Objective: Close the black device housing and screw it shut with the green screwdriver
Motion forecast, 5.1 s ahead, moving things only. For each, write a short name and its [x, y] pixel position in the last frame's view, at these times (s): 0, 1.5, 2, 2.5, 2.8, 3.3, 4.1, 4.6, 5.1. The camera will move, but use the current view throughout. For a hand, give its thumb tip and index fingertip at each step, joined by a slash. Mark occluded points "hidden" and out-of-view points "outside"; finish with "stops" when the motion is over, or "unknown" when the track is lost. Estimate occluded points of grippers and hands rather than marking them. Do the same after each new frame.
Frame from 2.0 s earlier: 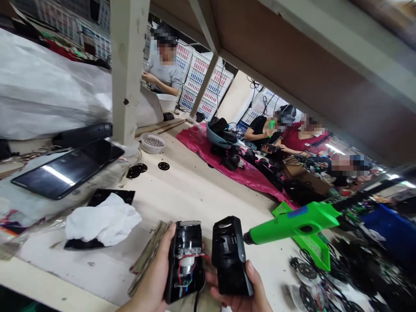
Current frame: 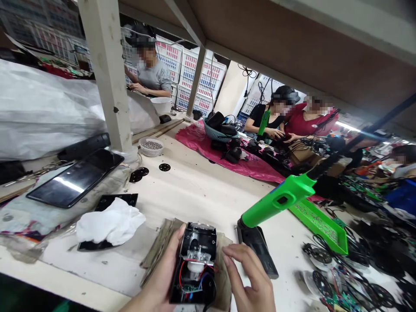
black housing half with motor and wires: [196, 263] [197, 254] [202, 261] [206, 260] [207, 256] stops
black power cord with plug: [209, 293] hidden [276, 264] stops
small green circuit board: [191, 290] [202, 278] [209, 284] [215, 288] [219, 283] [219, 268] [216, 267] [219, 265] [219, 264]
left hand: [190, 227]/[207, 234] [187, 224]/[206, 233] [193, 225]/[200, 222] [200, 224]/[204, 222] [209, 278]/[192, 219] [198, 278]/[195, 221] [205, 276]/[197, 222] unknown

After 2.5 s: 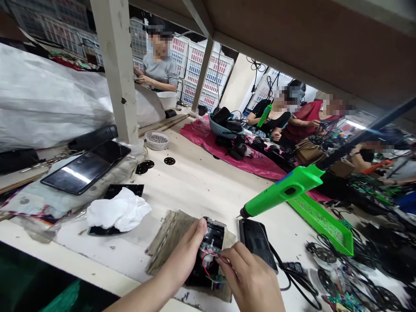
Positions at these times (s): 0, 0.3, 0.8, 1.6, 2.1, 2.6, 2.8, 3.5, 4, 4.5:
small green circuit board: [217, 278] [221, 274] [221, 260] [219, 258] [222, 257] [222, 256] [221, 256] [221, 256] [225, 259] hidden
left hand: [204, 216]/[208, 215] [211, 268]/[196, 212] [201, 268]/[198, 214] [208, 266]/[201, 215] unknown
right hand: [225, 259]/[222, 261] [224, 248]/[222, 251] [231, 242]/[226, 245] [229, 244]/[227, 259] [237, 244]/[227, 259] [241, 251]/[227, 260] [233, 245]/[227, 258] [226, 245]/[223, 257] [236, 258]/[231, 248] unknown

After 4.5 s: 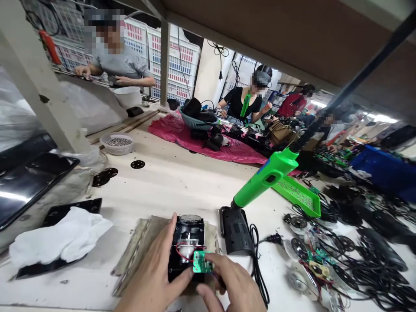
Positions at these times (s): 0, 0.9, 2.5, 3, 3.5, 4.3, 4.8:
left hand: [180, 259]/[172, 218] [173, 291]/[185, 282] unknown

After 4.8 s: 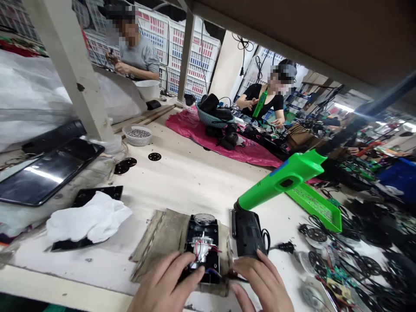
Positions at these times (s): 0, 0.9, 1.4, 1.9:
right hand: [232, 279]/[231, 268] [246, 266]/[235, 261] [230, 272]/[225, 260] [225, 266]/[220, 259]

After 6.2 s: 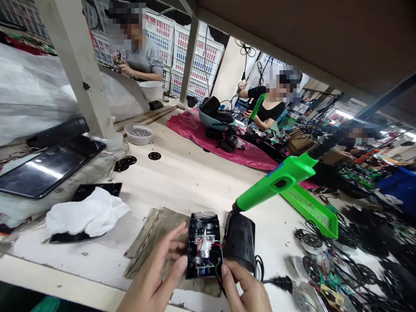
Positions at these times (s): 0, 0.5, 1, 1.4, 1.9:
black housing half with motor and wires: [205, 245] [197, 251] [199, 254] stops
black power cord with plug: [261, 276] [259, 270] [257, 265] stops
small green circuit board: [205, 270] [199, 271] [197, 275] stops
left hand: [184, 250]/[185, 224] [179, 219]/[203, 225] [184, 219]/[202, 222] [185, 221]/[203, 223] [183, 220]/[199, 223]

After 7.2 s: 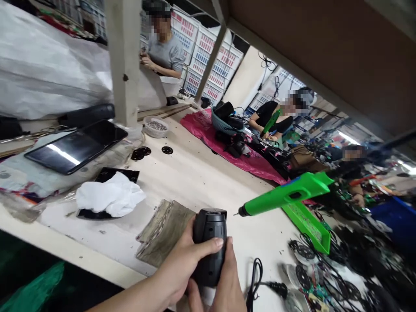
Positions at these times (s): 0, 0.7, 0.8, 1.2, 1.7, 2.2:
black housing half with motor and wires: [198, 246] [200, 242] [200, 240] [201, 238] [202, 233] [213, 241]
black housing cover: [211, 247] [212, 248] [212, 246] [214, 245] [214, 240] [205, 232]
left hand: [221, 239]/[211, 219] [226, 234]/[212, 218] [225, 234]/[213, 218] [227, 231]/[213, 220] [225, 225]/[217, 218] [214, 219]/[213, 219]

